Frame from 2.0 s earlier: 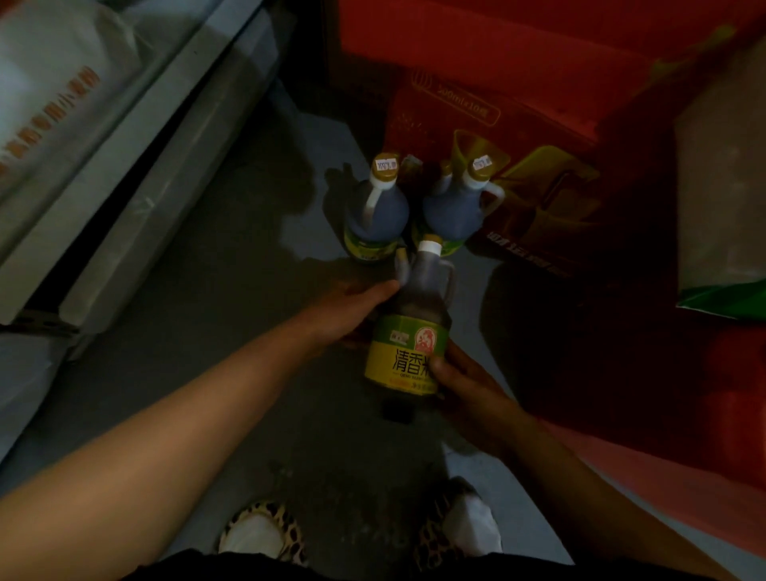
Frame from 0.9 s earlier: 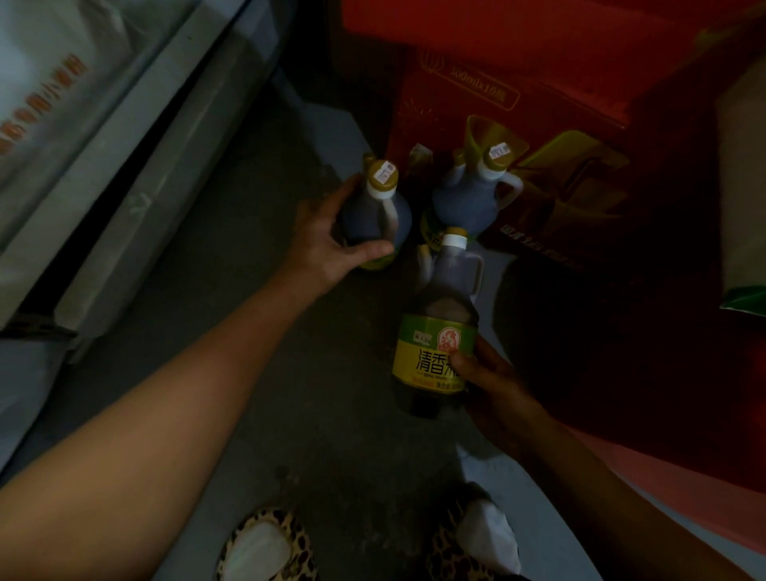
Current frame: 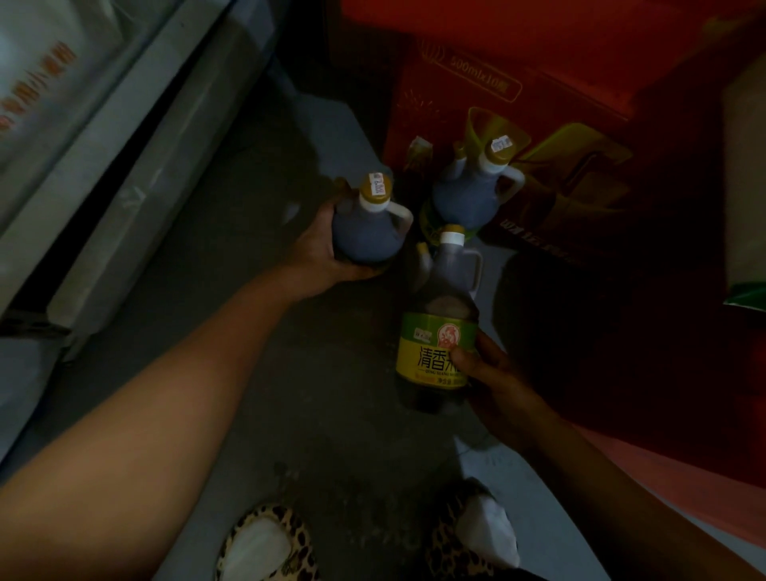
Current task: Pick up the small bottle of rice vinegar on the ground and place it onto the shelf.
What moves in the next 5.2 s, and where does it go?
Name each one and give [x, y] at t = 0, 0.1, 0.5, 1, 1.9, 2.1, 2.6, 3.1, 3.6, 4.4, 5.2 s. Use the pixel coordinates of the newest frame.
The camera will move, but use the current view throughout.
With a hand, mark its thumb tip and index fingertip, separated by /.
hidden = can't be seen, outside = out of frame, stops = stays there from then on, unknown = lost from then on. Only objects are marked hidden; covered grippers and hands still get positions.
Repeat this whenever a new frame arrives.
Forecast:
small rice vinegar bottle with green-yellow label: [439, 326] [438, 327] [429, 319] [389, 287] hidden hidden hidden hidden hidden hidden hidden
small rice vinegar bottle with green-yellow label: [367, 229] [369, 233] [324, 228] [253, 239] hidden hidden hidden hidden hidden hidden hidden
left hand: [370, 270]/[341, 198] [376, 275]/[344, 202] [340, 236]/[335, 234] [260, 212]/[286, 240] unknown
right hand: [449, 359]/[439, 323] [447, 358]/[439, 323] [440, 351]/[431, 318] [400, 324]/[400, 294] unknown

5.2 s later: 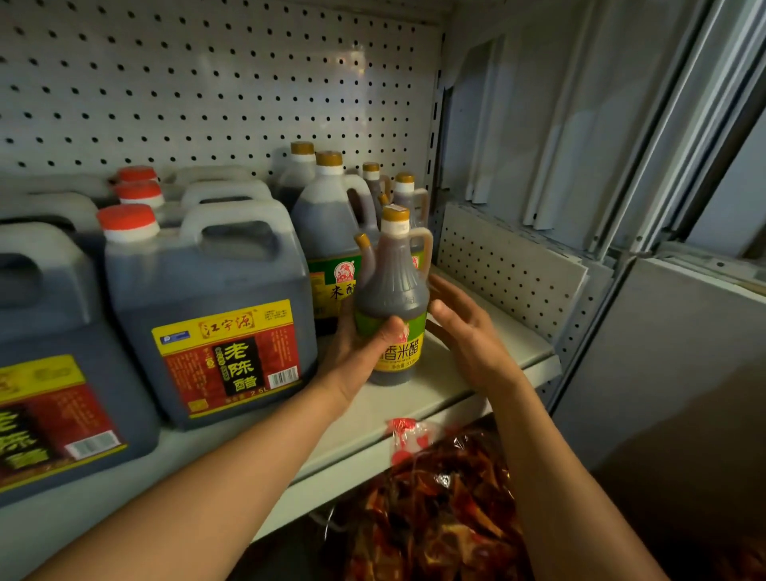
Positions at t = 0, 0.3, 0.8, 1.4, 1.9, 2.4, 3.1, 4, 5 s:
small rice vinegar bottle with green-yellow label: [391, 301] [407, 297] [446, 274] [436, 257] stops
left hand: [406, 327]/[376, 281] [410, 315]/[393, 282] [413, 316]/[388, 290] [425, 326]/[381, 296] [403, 517]/[370, 437] outside outside outside outside
right hand: [425, 309]/[427, 284] [407, 349]/[416, 309] [441, 308]/[455, 285] [462, 344]/[498, 316] [470, 533]/[523, 440] outside outside outside outside

